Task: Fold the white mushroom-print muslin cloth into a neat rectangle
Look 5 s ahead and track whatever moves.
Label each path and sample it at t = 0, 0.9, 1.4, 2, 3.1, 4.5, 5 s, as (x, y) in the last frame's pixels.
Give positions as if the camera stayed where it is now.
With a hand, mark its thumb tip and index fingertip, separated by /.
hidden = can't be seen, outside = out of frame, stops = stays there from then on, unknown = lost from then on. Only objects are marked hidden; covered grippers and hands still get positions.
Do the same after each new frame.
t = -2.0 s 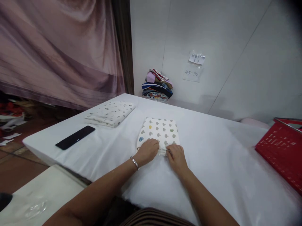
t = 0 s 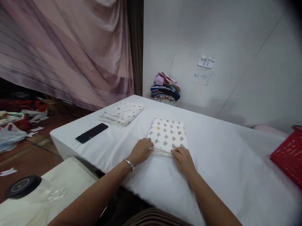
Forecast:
left hand: (152, 149)/(153, 148) (153, 147)/(154, 148) (156, 146)/(155, 148) (154, 146)/(154, 148) (150, 150)/(154, 152) (156, 132)/(153, 126) (158, 132)/(158, 135)
right hand: (176, 154)/(170, 151) (175, 152)/(172, 152) (175, 150)/(174, 153) (175, 150)/(175, 153) (176, 154)/(171, 154) (177, 131)/(180, 126) (185, 142)/(184, 139)

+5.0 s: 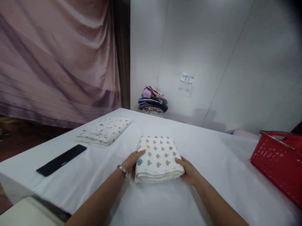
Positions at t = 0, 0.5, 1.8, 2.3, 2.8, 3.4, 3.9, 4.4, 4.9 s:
white mushroom-print muslin cloth: (159, 157) (161, 169) (170, 174) (179, 162) (183, 161) (178, 159) (167, 155) stops
left hand: (147, 151)/(148, 153) (148, 165)/(146, 164) (157, 169)/(158, 168) unknown
right hand: (176, 159)/(175, 154) (179, 157)/(180, 154) (189, 163)/(191, 157) (198, 163)/(196, 144) (203, 155)/(206, 140) (193, 164)/(199, 156) (189, 169)/(189, 162) (167, 172)/(166, 173) (168, 167)/(166, 171)

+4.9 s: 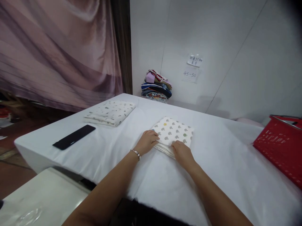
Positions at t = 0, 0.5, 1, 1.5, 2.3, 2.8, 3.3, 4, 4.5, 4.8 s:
left hand: (158, 142)/(160, 140) (158, 138)/(160, 140) (157, 140)/(161, 140) (159, 142)/(161, 142) (159, 140)/(159, 144) (158, 142)/(162, 143) (156, 143)/(160, 143) (154, 141)/(157, 141) (152, 143)/(157, 142) (152, 143)/(157, 142)
right hand: (173, 146)/(171, 149) (176, 147)/(170, 146) (171, 149)/(168, 148) (173, 147)/(170, 149) (173, 149)/(168, 149) (171, 149)/(167, 147) (172, 151)/(168, 151) (170, 149)/(167, 150) (170, 152)/(167, 151) (173, 151)/(167, 148)

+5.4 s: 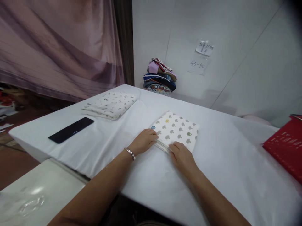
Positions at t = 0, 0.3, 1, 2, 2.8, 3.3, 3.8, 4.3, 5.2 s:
white mushroom-print muslin cloth: (175, 131) (175, 131) (175, 131) (174, 132) (175, 131) (172, 131) (179, 141) stops
left hand: (156, 141)/(159, 140) (157, 142)/(160, 140) (157, 140)/(161, 140) (153, 140)/(158, 140) (158, 151)/(164, 148) (168, 148)/(163, 149) (163, 146)/(162, 147) (160, 161)/(169, 158) (169, 172)/(171, 158)
right hand: (173, 151)/(169, 148) (176, 153)/(170, 148) (176, 153)/(169, 145) (171, 153)/(166, 150) (171, 152)/(165, 150) (193, 125)/(195, 122) (203, 145)/(203, 145) (206, 145)/(203, 138) (205, 145)/(202, 141)

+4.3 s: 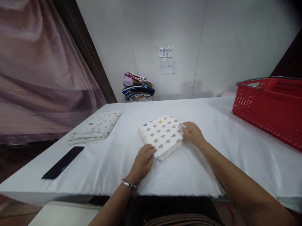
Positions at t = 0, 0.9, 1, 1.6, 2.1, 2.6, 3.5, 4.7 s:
white mushroom-print muslin cloth: (161, 134) (163, 134) (164, 134) (165, 139) (164, 139) (166, 141) stops
left hand: (151, 156)/(157, 151) (161, 162)/(159, 150) (161, 162)/(161, 149) (141, 161)/(147, 151) (142, 148)/(144, 148) (147, 133)/(145, 135) (144, 133)/(144, 135) (144, 133)/(144, 134)
right hand: (184, 129)/(181, 125) (185, 130)/(182, 127) (187, 128)/(186, 125) (187, 144)/(185, 135) (151, 141)/(148, 136) (152, 138)/(150, 132) (149, 126)/(144, 126) (145, 124)/(144, 126)

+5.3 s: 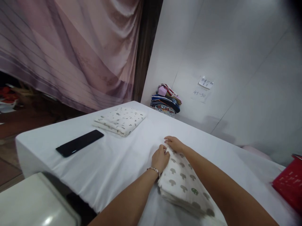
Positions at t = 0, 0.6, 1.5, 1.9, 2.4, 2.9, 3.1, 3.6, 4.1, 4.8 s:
left hand: (166, 153)/(166, 150) (166, 153)/(166, 149) (166, 154)/(168, 145) (166, 154)/(169, 152) (166, 155)/(168, 153) (166, 154)/(168, 154) (167, 154)/(168, 153) (167, 154)/(169, 153) (169, 154)/(168, 149) (164, 166)/(163, 169)
right hand: (167, 142)/(164, 140) (170, 142)/(170, 147) (170, 142)/(170, 147) (170, 142)/(170, 147) (170, 143)/(169, 147) (169, 143)/(168, 147) (169, 143)/(168, 147) (168, 145)/(166, 144) (170, 153)/(168, 148) (174, 168)/(170, 169)

